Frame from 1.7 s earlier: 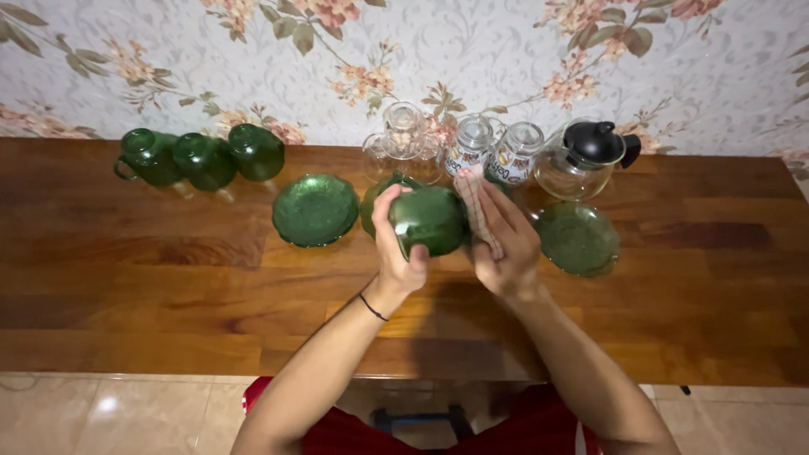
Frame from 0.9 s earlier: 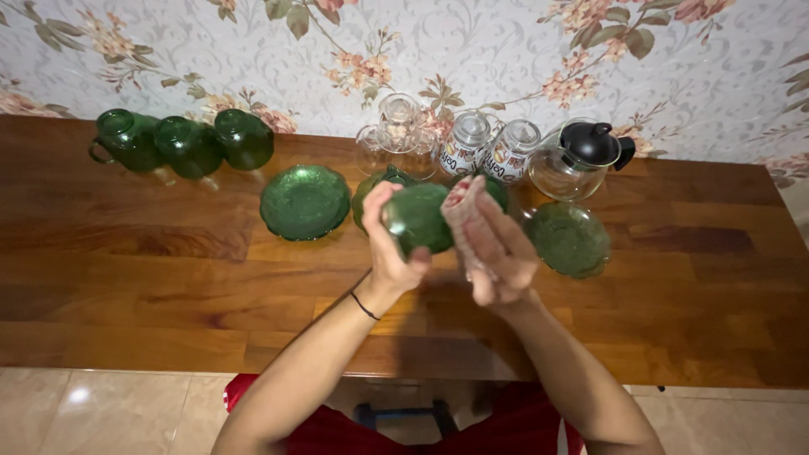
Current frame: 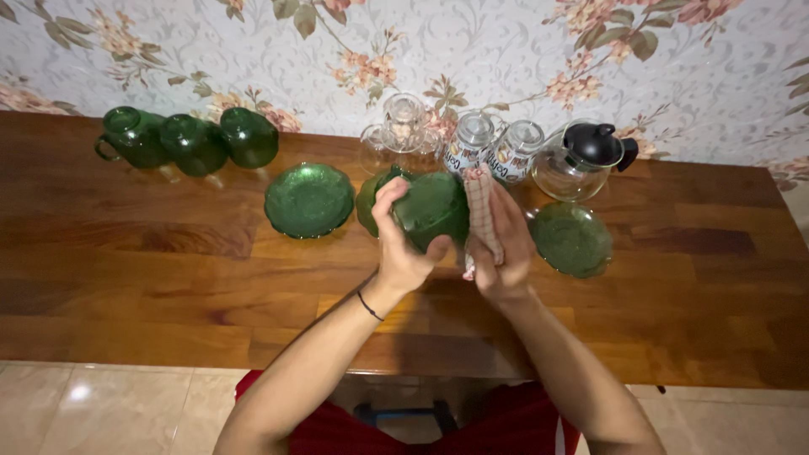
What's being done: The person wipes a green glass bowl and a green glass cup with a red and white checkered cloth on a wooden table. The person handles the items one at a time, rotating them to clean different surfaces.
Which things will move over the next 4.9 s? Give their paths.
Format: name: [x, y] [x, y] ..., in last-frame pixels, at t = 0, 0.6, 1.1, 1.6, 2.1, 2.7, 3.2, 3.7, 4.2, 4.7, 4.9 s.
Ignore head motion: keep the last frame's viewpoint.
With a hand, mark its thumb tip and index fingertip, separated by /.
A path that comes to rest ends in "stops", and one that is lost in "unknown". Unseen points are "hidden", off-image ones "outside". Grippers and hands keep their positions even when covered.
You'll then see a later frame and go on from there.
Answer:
green glass cup: [430, 212] [434, 205] [432, 210] [438, 213] [426, 208] [419, 216] [421, 222] [444, 226] [457, 223] [460, 203] [429, 177]
red and white checkered cloth: [480, 219] [481, 206] [458, 229] [478, 212] [459, 223] [457, 219] [463, 222] [477, 214] [494, 206] [498, 193] [462, 215]
left hand: [440, 235]/[396, 187] [443, 240]/[406, 177] [419, 225]/[413, 188] [428, 243]/[421, 189] [427, 231]/[398, 183] [402, 246]/[386, 189] [381, 244]/[389, 193] [406, 221]/[409, 214] [448, 234]/[425, 233] [458, 233]/[437, 210] [443, 217]/[407, 171]
right hand: [479, 234]/[481, 194] [479, 230]/[481, 189] [466, 249]/[458, 226] [480, 236]/[484, 194] [450, 241]/[446, 219] [460, 251]/[450, 221] [436, 255]/[474, 190] [473, 229]/[482, 197] [480, 223]/[502, 202] [491, 223]/[510, 177] [465, 227]/[461, 202]

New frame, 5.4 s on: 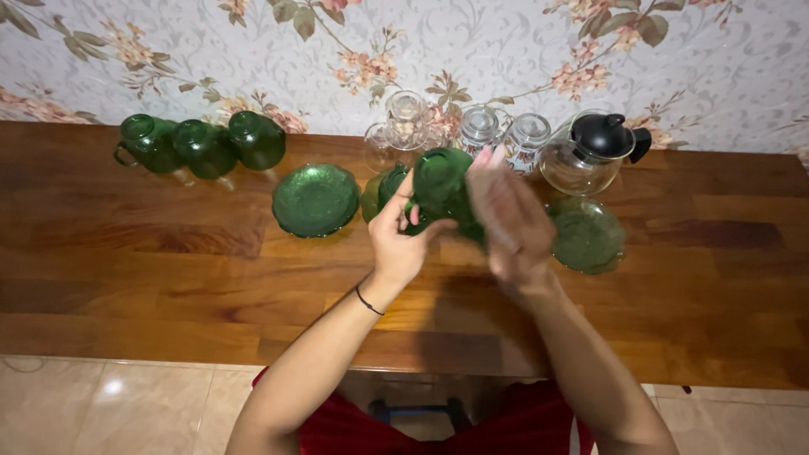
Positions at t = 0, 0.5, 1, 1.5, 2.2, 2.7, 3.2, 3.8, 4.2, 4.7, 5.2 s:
green glass cup: [444, 185] [440, 176] [443, 180] [439, 181] [454, 192] [441, 182] [463, 190] [450, 173] [446, 172] [443, 169] [450, 187]
red and white checkered cloth: [490, 200] [501, 204] [490, 193] [467, 216] [498, 198] [483, 201] [501, 202] [473, 208] [461, 209] [463, 210] [498, 193]
left hand: [454, 222]/[424, 192] [439, 215]/[417, 215] [434, 224]/[427, 219] [436, 227]/[427, 220] [464, 231]/[418, 227] [450, 217]/[417, 213] [469, 234]/[443, 204] [453, 223]/[434, 198] [456, 224]/[429, 196] [451, 218]/[430, 184] [462, 227]/[419, 166]
right hand: [487, 204]/[489, 174] [501, 239]/[498, 186] [482, 211]/[477, 173] [468, 221]/[462, 201] [505, 216]/[509, 170] [467, 206]/[472, 185] [496, 217]/[505, 179] [468, 224]/[461, 210] [467, 230]/[448, 215] [467, 222]/[451, 207] [496, 210]/[502, 166]

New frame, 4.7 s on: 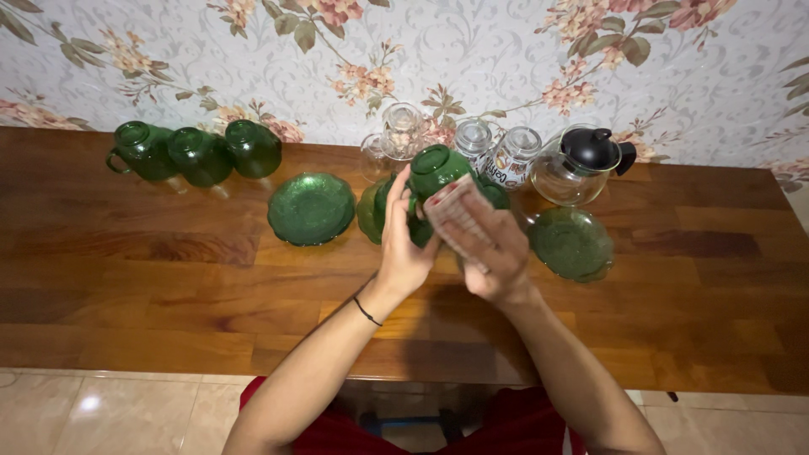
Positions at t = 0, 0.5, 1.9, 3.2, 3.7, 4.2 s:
green glass cup: [439, 178] [446, 196] [446, 195] [434, 203] [439, 211] [454, 223]
red and white checkered cloth: [459, 219] [493, 202] [479, 223] [486, 221] [491, 210] [492, 208]
left hand: [446, 227]/[426, 193] [457, 235]/[417, 175] [439, 238]/[431, 235] [445, 236]/[408, 202] [437, 237]/[406, 204] [443, 248]/[421, 208]
right hand: [462, 231]/[448, 215] [491, 219]/[497, 176] [489, 236]/[476, 212] [489, 248]/[495, 203] [475, 233]/[498, 189] [466, 229]/[489, 187]

